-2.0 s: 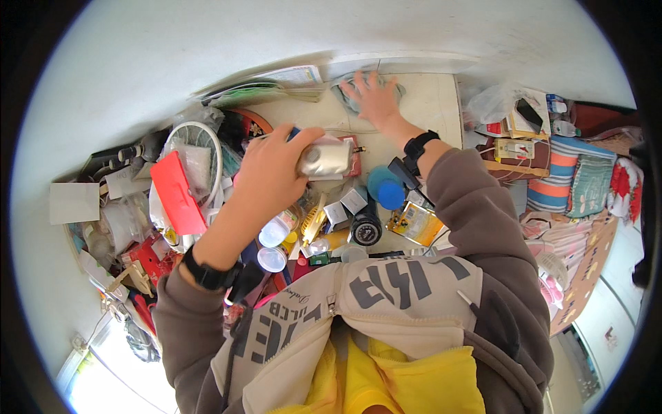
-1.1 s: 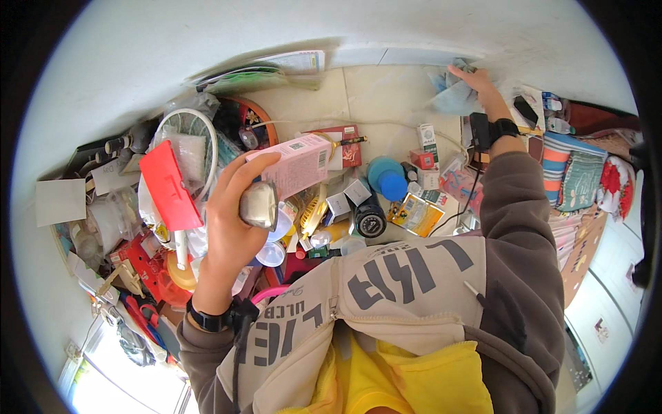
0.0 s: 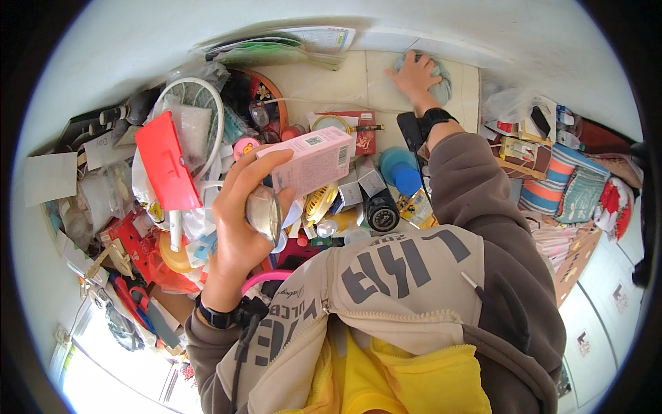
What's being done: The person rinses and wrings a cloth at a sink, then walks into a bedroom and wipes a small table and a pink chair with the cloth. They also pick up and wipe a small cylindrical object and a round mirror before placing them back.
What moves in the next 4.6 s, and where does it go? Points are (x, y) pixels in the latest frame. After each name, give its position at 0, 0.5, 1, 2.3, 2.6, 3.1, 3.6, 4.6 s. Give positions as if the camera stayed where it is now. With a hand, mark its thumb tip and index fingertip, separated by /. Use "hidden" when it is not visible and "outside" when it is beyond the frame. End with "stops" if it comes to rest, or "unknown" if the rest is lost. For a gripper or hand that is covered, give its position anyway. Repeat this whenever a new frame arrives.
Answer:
grey-blue cloth: (426, 80) (374, 79) (407, 80) (425, 85) (441, 80) (396, 93) (408, 98) (408, 98)
pink carton with blue end: (307, 162) (305, 168) hidden (324, 178) (314, 172) (331, 158) (372, 79) (472, 64)
flat silver case: (264, 213) (263, 223) hidden (264, 232) (262, 219) (290, 173) (295, 118) (338, 165)
right hand: (393, 73)/(404, 58) (377, 92)/(358, 86) (413, 98)/(401, 100) (431, 96)/(424, 72) (435, 84)/(445, 64) (395, 108)/(379, 87) (372, 107)/(377, 62) (458, 64)/(485, 68)

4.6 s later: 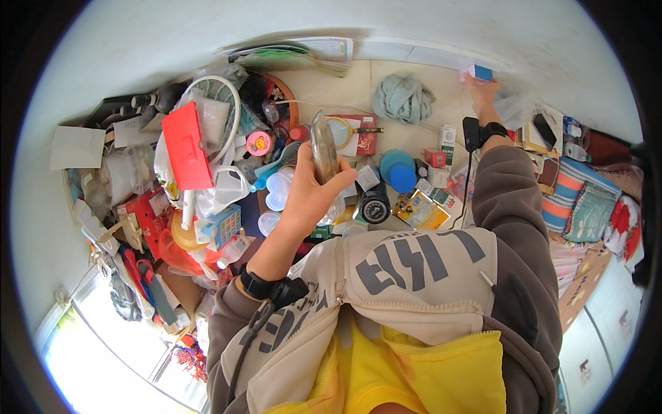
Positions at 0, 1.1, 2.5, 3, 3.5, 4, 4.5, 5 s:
grey-blue cloth: (402, 99) (402, 99) (392, 98) (400, 100) (400, 100) (401, 96) (404, 110) (387, 106)
flat silver case: (324, 148) (413, 134) (464, 67) stops
gold-rimmed magnifying glass: (337, 132) (337, 132) (337, 132) (337, 132) (334, 115) (346, 117) (356, 112) (366, 94)
left hand: (350, 170)/(339, 149) (362, 191)/(346, 153) (325, 231)/(330, 222) (314, 222)/(321, 215) (350, 155)/(352, 151) (358, 152)/(367, 147) (358, 133)/(358, 130) (366, 131)/(365, 128)
right hand: (462, 74)/(489, 78) (439, 130)/(436, 116) (410, 120)/(382, 92) (376, 128)/(375, 122) (363, 170)/(371, 164) (410, 102)/(426, 95) (406, 113)/(411, 93) (386, 109)/(384, 91)

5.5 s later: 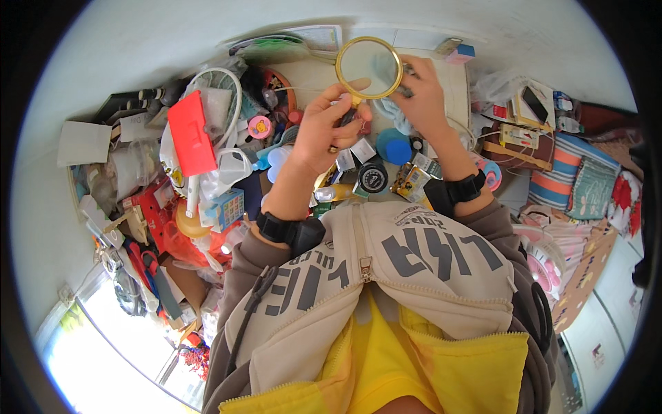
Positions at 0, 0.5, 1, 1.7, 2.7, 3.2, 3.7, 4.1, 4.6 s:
grey-blue cloth: (391, 88) (380, 80) (374, 77) (353, 70) (385, 70) (392, 81) (399, 86) (394, 100) (402, 88)
gold-rimmed magnifying glass: (368, 68) (346, 65) (351, 78) (346, 85) (300, 109) (292, 104) (293, 105) (309, 97) (334, 95)
left hand: (342, 93)/(359, 83) (338, 95)/(344, 80) (361, 110)/(350, 83) (350, 113)/(347, 90) (295, 132)/(294, 127) (289, 128)/(287, 121) (290, 128)/(288, 121) (309, 126)/(305, 113) (331, 128)/(327, 112)
right hand: (393, 91)/(391, 78) (382, 93)/(374, 77) (378, 82)/(375, 64) (370, 95)/(358, 84) (380, 79)/(375, 52) (385, 77)/(367, 60) (401, 85)/(389, 86) (397, 100)/(385, 95) (352, 82)/(344, 90)

